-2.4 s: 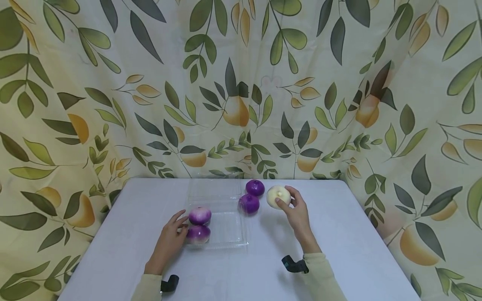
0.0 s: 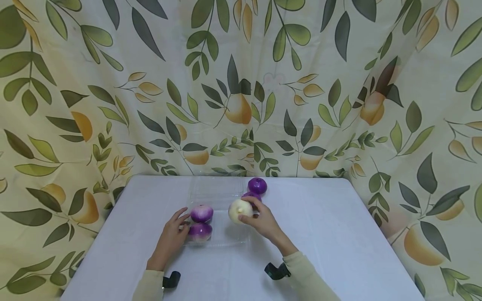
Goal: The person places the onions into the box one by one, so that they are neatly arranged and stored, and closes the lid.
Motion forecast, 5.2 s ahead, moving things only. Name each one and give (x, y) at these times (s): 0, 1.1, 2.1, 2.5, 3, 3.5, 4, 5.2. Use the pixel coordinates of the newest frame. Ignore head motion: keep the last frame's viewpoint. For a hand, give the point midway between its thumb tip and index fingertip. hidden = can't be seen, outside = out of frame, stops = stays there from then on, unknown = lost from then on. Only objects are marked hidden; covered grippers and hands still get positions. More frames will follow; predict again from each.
white peeled onion: (240, 212) (225, 223) (223, 230) stops
right hand: (248, 208) (231, 220) (228, 229) (228, 229) (229, 224) (229, 216) (232, 209) (263, 193)

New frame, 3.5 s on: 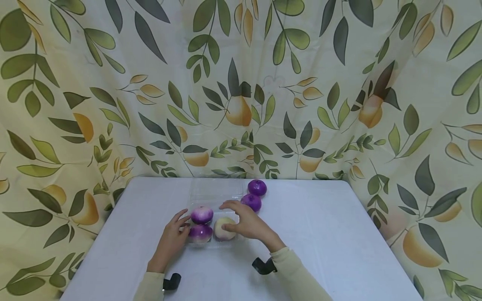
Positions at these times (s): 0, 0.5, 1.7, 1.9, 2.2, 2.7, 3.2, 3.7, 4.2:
right hand: (230, 217) (232, 210) (263, 194) (265, 194) (268, 196) (268, 199) (266, 200) (263, 200) (262, 200)

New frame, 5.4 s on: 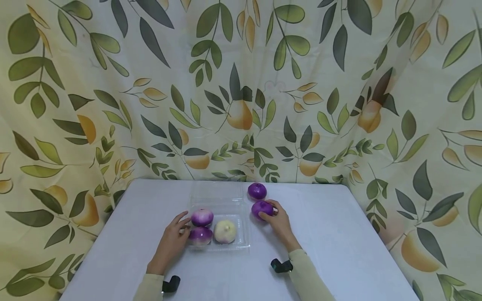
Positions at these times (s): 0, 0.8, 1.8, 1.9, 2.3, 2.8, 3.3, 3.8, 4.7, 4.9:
purple onion: (262, 210) (272, 206) (269, 203) (268, 203) (260, 205) (252, 210) (243, 215) (235, 215) (232, 209) (231, 209)
right hand: (272, 206) (281, 203) (279, 200) (277, 200) (270, 203) (263, 207) (253, 212) (245, 212) (239, 208) (238, 208)

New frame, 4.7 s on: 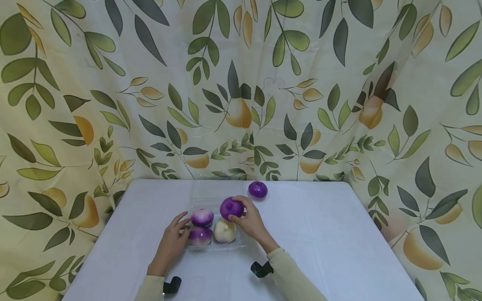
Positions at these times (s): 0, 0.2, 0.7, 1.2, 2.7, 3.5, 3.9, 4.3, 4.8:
right hand: (239, 208) (238, 207) (235, 210) (233, 211) (232, 210) (234, 202) (241, 200) (251, 200) (269, 198)

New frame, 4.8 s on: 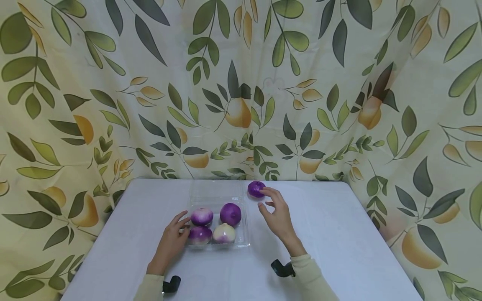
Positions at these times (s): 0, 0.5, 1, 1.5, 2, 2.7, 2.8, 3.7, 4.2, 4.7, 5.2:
right hand: (268, 197) (275, 192) (274, 192) (272, 189) (269, 187) (268, 188) (269, 188) (268, 190) (268, 189) (271, 189) (272, 192)

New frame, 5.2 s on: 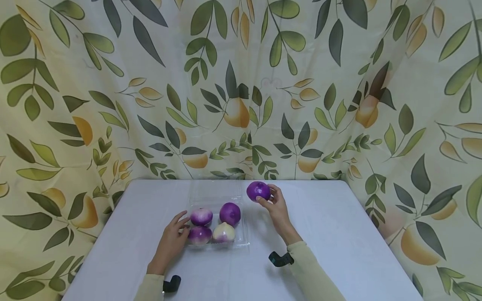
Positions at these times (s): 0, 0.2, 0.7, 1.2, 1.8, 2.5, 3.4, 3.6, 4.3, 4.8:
purple onion: (258, 191) (259, 193) (259, 196) (255, 197) (246, 202) (234, 207) (220, 212) (219, 213) (215, 215) (215, 218)
right hand: (271, 191) (270, 191) (269, 193) (266, 193) (257, 199) (244, 203) (224, 212) (223, 213) (219, 211) (218, 218)

